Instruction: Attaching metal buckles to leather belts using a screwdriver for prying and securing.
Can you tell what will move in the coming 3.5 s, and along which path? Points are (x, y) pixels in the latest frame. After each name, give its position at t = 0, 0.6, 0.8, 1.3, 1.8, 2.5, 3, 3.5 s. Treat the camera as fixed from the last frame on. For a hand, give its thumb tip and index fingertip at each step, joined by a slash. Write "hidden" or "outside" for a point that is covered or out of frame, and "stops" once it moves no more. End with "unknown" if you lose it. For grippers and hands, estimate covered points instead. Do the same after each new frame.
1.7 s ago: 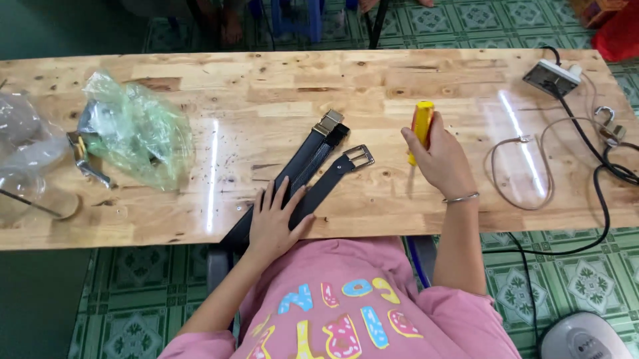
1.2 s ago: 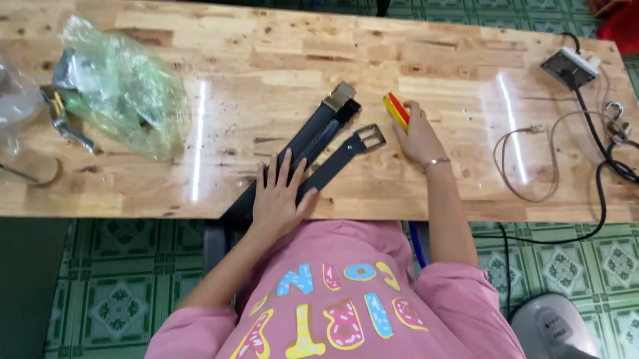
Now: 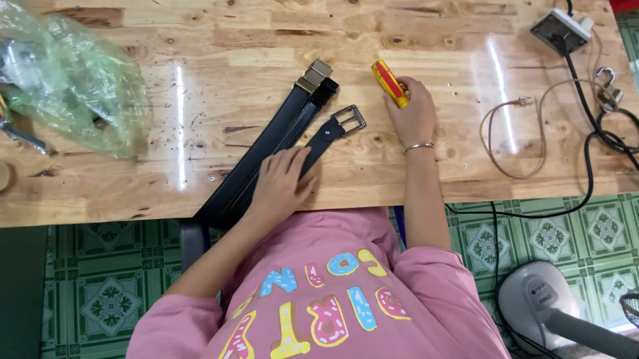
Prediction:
bunch of black leather belts with buckles: (265, 160) (265, 163) (263, 161) (271, 155) (251, 177) (248, 195) (248, 215) (247, 239)
left hand: (313, 178)/(309, 148) (335, 133)/(320, 124) (335, 131)/(320, 121) (296, 194)/(294, 161) (247, 224)/(222, 183) (244, 221)/(245, 193) (251, 224)/(249, 216) (268, 239)/(247, 226)
right hand: (383, 97)/(396, 80) (361, 123)/(357, 87) (355, 134)/(336, 98) (359, 127)/(344, 102) (361, 123)/(344, 98) (277, 217)/(244, 175) (255, 203)/(239, 193) (248, 221)/(254, 218)

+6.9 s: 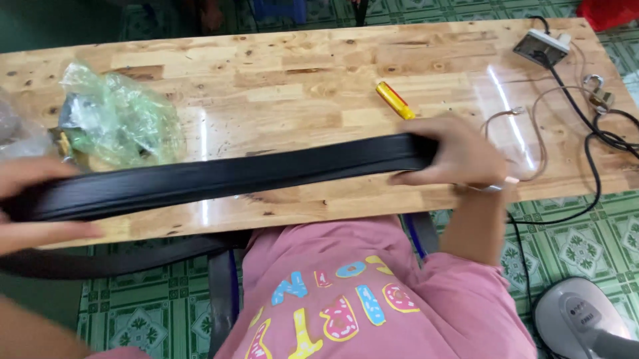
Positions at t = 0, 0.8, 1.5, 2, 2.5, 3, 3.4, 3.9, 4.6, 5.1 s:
bunch of black leather belts with buckles: (230, 177) (234, 200) (225, 209) (245, 235) (252, 215) (254, 209) (249, 208) (263, 181) (208, 207) (188, 222)
left hand: (96, 238)/(91, 194) (177, 234)/(168, 207) (222, 229)/(204, 200) (247, 266)/(228, 221) (253, 250)/(234, 200) (254, 228)/(237, 200) (252, 230)/(235, 191) (212, 231)/(204, 202) (71, 334)/(59, 291) (55, 333)/(51, 309)
right hand: (392, 183)/(393, 142) (337, 198)/(351, 173) (253, 242)/(231, 177) (270, 249)/(253, 210) (292, 232)/(273, 187) (290, 211)/(283, 185) (289, 217)/(273, 187) (338, 167)/(327, 139) (346, 129)/(337, 106) (269, 170)/(252, 151)

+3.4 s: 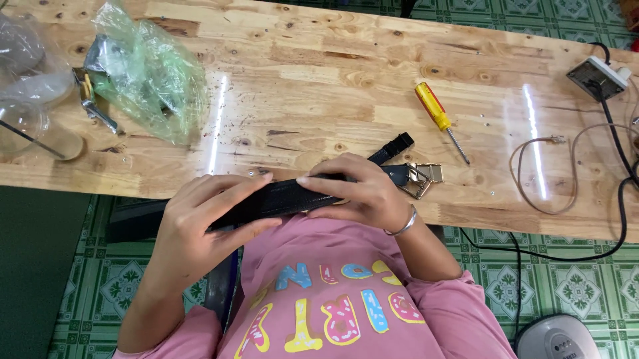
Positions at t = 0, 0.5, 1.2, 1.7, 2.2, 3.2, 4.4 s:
bunch of black leather belts with buckles: (275, 199) (291, 172) (226, 185) (200, 193) (240, 187) (264, 168) (279, 188)
left hand: (274, 223)/(265, 180) (228, 213)/(225, 182) (69, 283)/(63, 238) (52, 276)/(50, 252) (94, 281)/(71, 277) (243, 187)/(233, 163) (388, 171)/(374, 137)
right hand: (312, 215)/(302, 181) (374, 174)/(367, 141) (391, 134)/(383, 107) (296, 159)/(283, 137) (256, 188)/(243, 170) (339, 180)/(340, 153) (404, 170)/(411, 137)

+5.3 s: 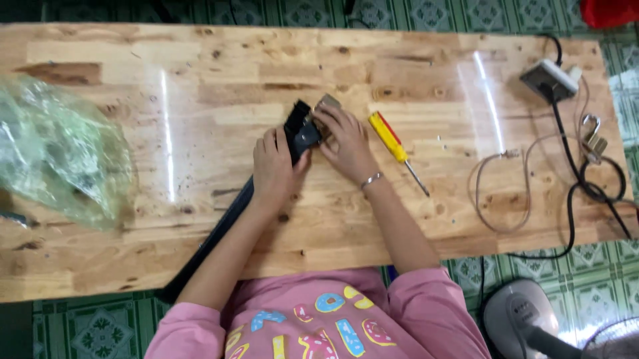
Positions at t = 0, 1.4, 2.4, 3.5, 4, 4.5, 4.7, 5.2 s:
bunch of black leather belts with buckles: (225, 227) (224, 219) (227, 234) (184, 265) (163, 254) (130, 242) (129, 245) (136, 237)
left hand: (308, 151)/(281, 126) (308, 154)/(282, 128) (180, 282)/(137, 283) unknown
right hand: (322, 146)/(311, 113) (312, 158)/(293, 129) (279, 175)/(264, 145) (295, 173)/(290, 136) (315, 157)/(315, 121) (318, 154)/(319, 119) (318, 154)/(320, 120) (321, 152)/(324, 117)

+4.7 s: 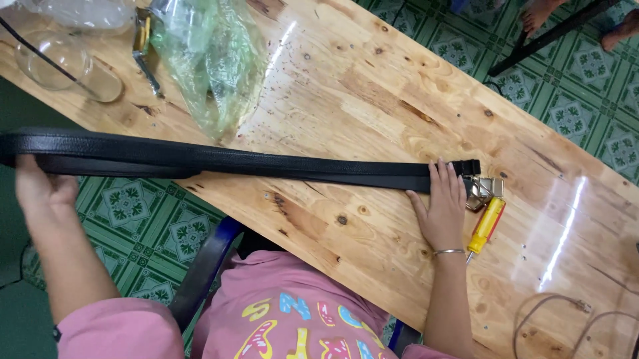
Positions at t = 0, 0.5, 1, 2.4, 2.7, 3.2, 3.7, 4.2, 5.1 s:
yellow and red screwdriver: (482, 232) (482, 232) (482, 232) (496, 232) (479, 242) (525, 231) (560, 245) (553, 265) (540, 262)
bunch of black leather belts with buckles: (220, 162) (228, 159) (254, 145) (302, 151) (302, 151) (314, 160) (323, 163) (328, 165) (322, 164)
left hand: (29, 136)/(35, 127) (43, 145)/(50, 130) (74, 129)/(97, 130) (235, 111)/(207, 99) (415, 168)/(432, 158) (472, 205)/(480, 182) (471, 201)/(468, 180) (474, 219)/(473, 200) (483, 222)/(472, 197)
right hand: (410, 190)/(431, 162) (413, 190)/(436, 162) (427, 191)/(452, 165) (488, 209)/(520, 191) (478, 243)/(492, 259) (537, 227)/(533, 230) (564, 239)/(588, 239) (558, 254)/(574, 245) (545, 250)/(563, 245)

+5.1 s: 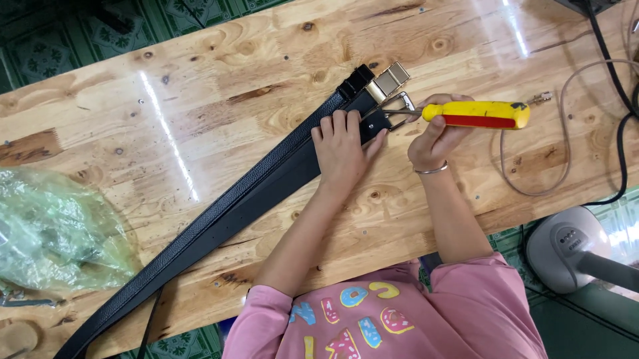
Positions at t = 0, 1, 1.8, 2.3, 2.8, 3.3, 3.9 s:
yellow and red screwdriver: (461, 114) (461, 90) (470, 94) (471, 93) (508, 105) (440, 111) (427, 120)
right hand: (442, 118)/(454, 97) (441, 97)/(462, 75) (451, 100)/(467, 78) (451, 98)/(470, 78) (490, 104)/(519, 83) (420, 120)/(428, 100) (409, 127)/(419, 107)

